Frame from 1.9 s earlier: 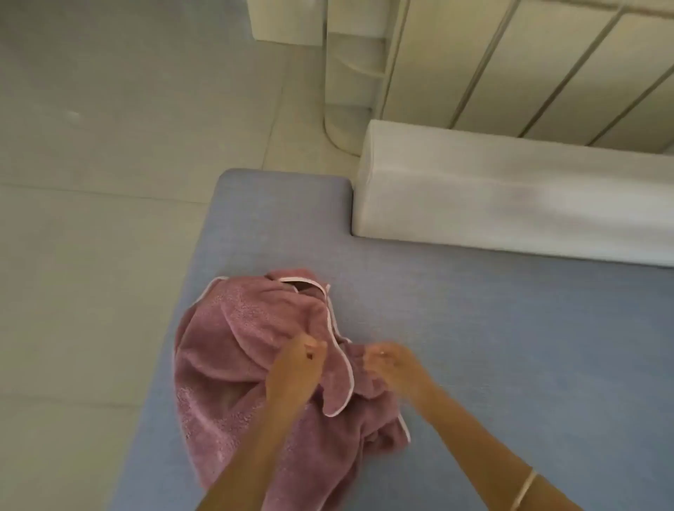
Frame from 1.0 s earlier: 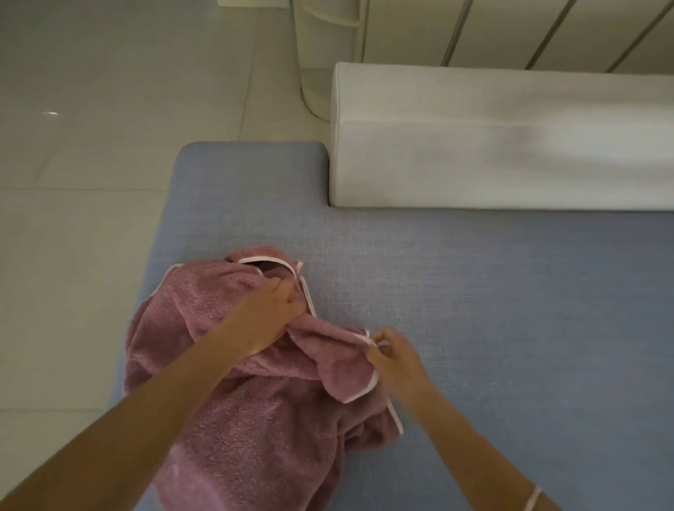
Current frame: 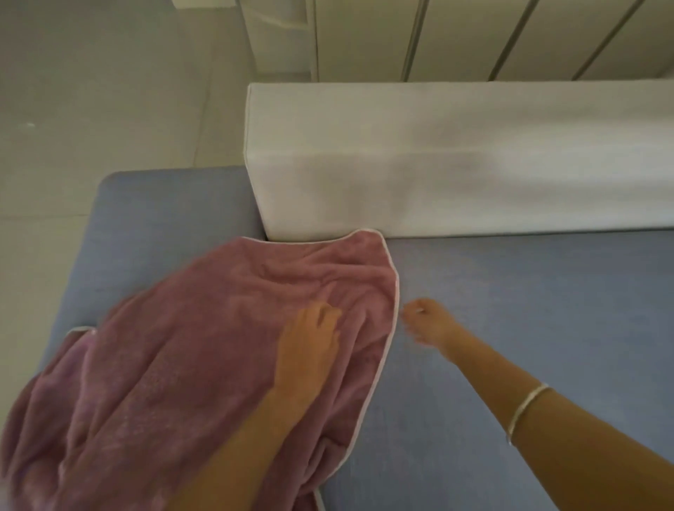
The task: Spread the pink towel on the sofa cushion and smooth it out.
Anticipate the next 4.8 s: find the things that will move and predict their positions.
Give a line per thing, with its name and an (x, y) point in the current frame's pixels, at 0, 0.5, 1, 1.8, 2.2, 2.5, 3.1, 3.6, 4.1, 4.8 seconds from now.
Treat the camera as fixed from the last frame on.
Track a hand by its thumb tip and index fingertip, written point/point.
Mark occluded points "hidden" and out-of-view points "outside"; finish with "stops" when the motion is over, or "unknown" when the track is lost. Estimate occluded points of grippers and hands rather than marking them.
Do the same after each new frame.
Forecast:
pink towel with white trim: (211, 374) (202, 402) (222, 409) (261, 391) (324, 426) (341, 440) (381, 423) (556, 453) (503, 420) (527, 408)
left hand: (333, 334)/(336, 325) (344, 499)/(325, 460) (407, 432)/(395, 458) (389, 395)/(401, 397) (481, 370)/(474, 368) (555, 392)/(540, 392) (529, 385)/(489, 324) outside (603, 383)/(601, 360) (519, 308)/(502, 285)
right hand: (398, 313)/(399, 316) (372, 363)/(377, 372) (453, 357)/(453, 365) outside outside (462, 460)/(466, 470) outside outside (651, 424)/(651, 395) (597, 309)/(582, 294)

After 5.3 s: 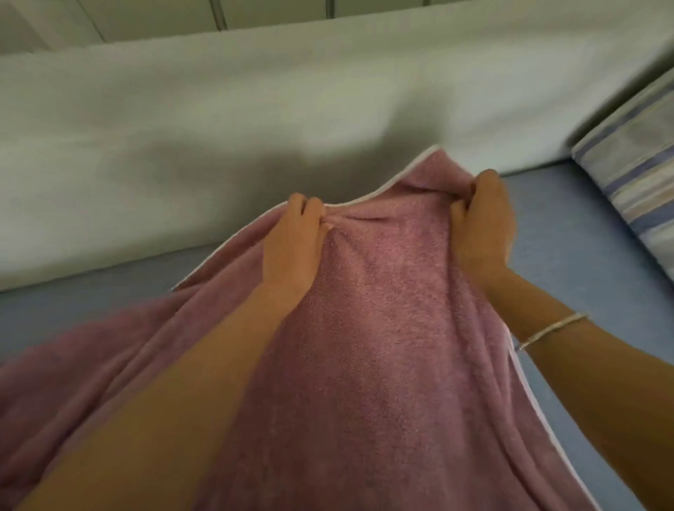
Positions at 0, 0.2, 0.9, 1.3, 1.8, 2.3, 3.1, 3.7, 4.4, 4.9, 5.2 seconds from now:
pink towel with white trim: (295, 385) (308, 363) (313, 365) (329, 381) (317, 412) (352, 413) (446, 455) (468, 422) (395, 335) (445, 296) (455, 283)
left hand: (326, 215)/(316, 212) (336, 250)/(338, 207) (395, 344)/(397, 331) (440, 371)/(441, 361) (448, 480)/(457, 463) outside outside (544, 309)/(530, 308) (409, 221)/(391, 216) (494, 182)/(482, 165) (520, 212)/(503, 178)
right hand: (467, 196)/(475, 188) (453, 220)/(459, 202) (484, 305)/(479, 301) (538, 329)/(537, 321) (556, 423)/(548, 422) (596, 473)/(610, 469) outside (658, 415)/(645, 399) (471, 222)/(470, 209) (568, 173)/(565, 164) (575, 183)/(571, 172)

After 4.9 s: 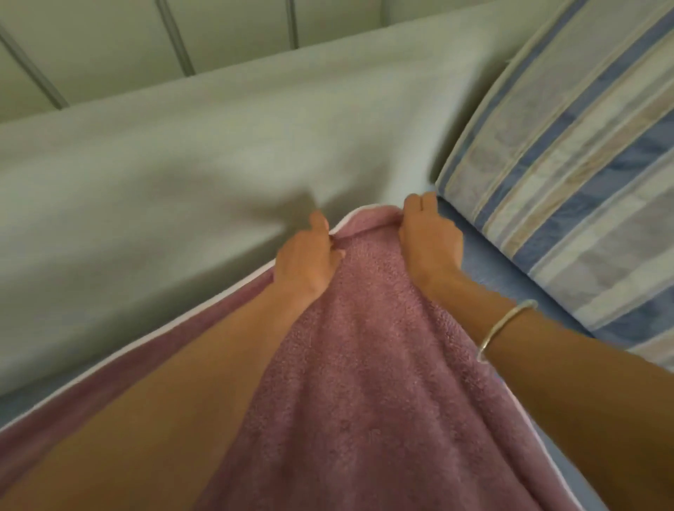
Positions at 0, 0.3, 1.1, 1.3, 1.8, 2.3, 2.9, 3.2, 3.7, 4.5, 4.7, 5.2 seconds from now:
pink towel with white trim: (305, 411) (331, 379) (328, 370) (317, 372) (333, 390) (303, 442) outside outside outside outside outside outside
left hand: (339, 243)/(324, 225) (391, 269)/(368, 231) (390, 285)/(373, 247) (375, 255)/(361, 233) (367, 254)/(356, 234) (396, 359)/(388, 327) outside (623, 505)/(637, 480) outside outside outside outside
right hand: (418, 217)/(416, 205) (442, 222)/(438, 210) (401, 235)/(399, 217) (398, 228)/(398, 216) (435, 314)/(447, 294) (436, 322)/(444, 286) outside outside outside outside outside outside

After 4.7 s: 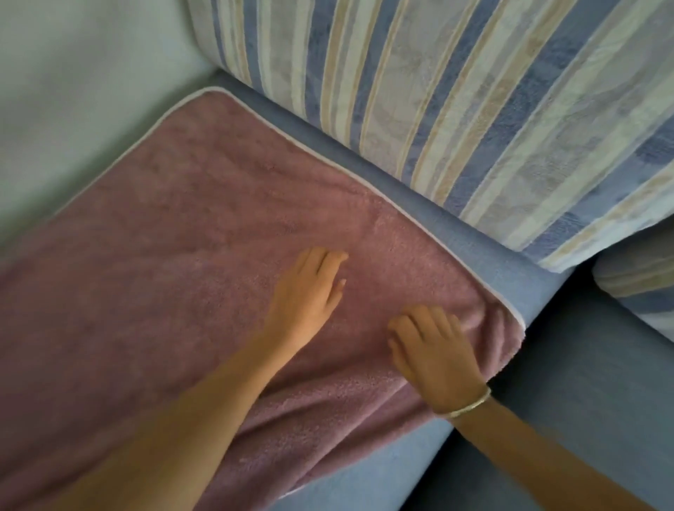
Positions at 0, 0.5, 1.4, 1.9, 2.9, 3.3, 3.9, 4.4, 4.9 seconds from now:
pink towel with white trim: (195, 295) (115, 381) (85, 436) (73, 462) outside outside outside outside outside
left hand: (341, 278)/(344, 258) outside/(263, 486) outside outside outside outside outside outside outside
right hand: (399, 333)/(398, 327) (321, 464)/(318, 464) outside outside outside outside outside outside outside

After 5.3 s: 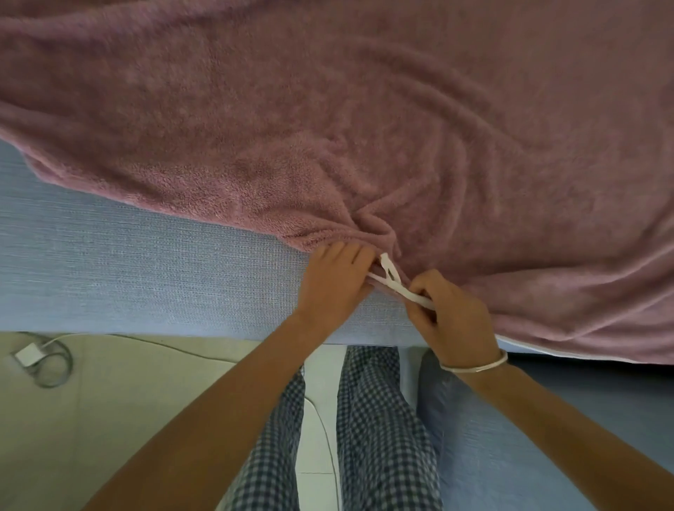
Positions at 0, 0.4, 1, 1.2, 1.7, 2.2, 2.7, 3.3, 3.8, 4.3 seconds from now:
pink towel with white trim: (379, 137) (377, 127) (358, 137) (349, 133) (328, 134) (337, 127) (377, 110) (364, 93) (313, 127) (215, 97)
left hand: (368, 289)/(365, 266) (345, 250)/(345, 239) (300, 327)/(301, 315) (303, 311)/(308, 299) (284, 300)/(270, 278) (281, 263)/(281, 253) (290, 222)/(280, 203) (263, 243)/(248, 226) (154, 338)/(142, 317) (122, 272)/(141, 272)
right hand: (405, 292)/(414, 295) (417, 277)/(437, 280) (380, 364)/(370, 329) (312, 316)/(325, 299) (311, 296)/(310, 282) (295, 312)/(311, 286) (286, 242)/(311, 248) (319, 223)/(338, 225) (233, 364)/(235, 316) (100, 260)/(137, 258)

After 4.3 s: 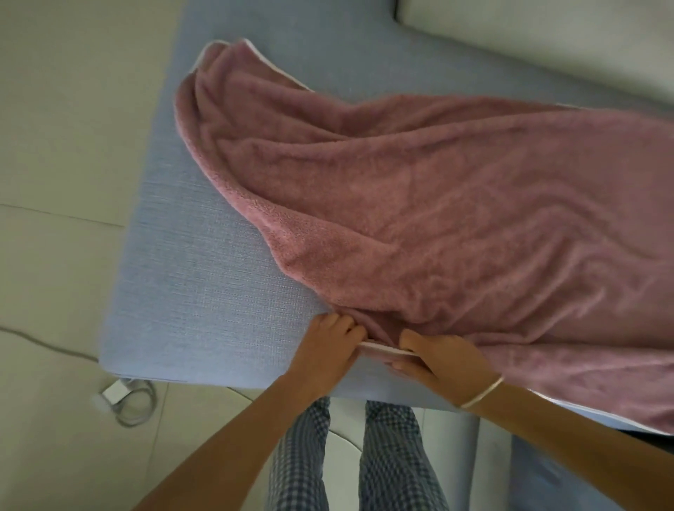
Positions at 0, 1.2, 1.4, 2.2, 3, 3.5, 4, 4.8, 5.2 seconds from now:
pink towel with white trim: (479, 232) (463, 245) (463, 246) (364, 261) (315, 259) (293, 244) (282, 197) (284, 134) (306, 137)
left hand: (357, 350)/(359, 348) (310, 307)/(313, 284) (221, 246)/(227, 225) (114, 398)/(126, 378) (132, 230)/(131, 226) (132, 178)/(133, 181) (131, 137)/(126, 141) outside outside
right hand: (384, 349)/(404, 347) (406, 368)/(409, 346) (393, 351)/(398, 342) (308, 437)/(297, 401) (211, 204)/(199, 188) (209, 119)/(207, 101) (193, 57)/(197, 63) outside (315, 19)/(314, 6)

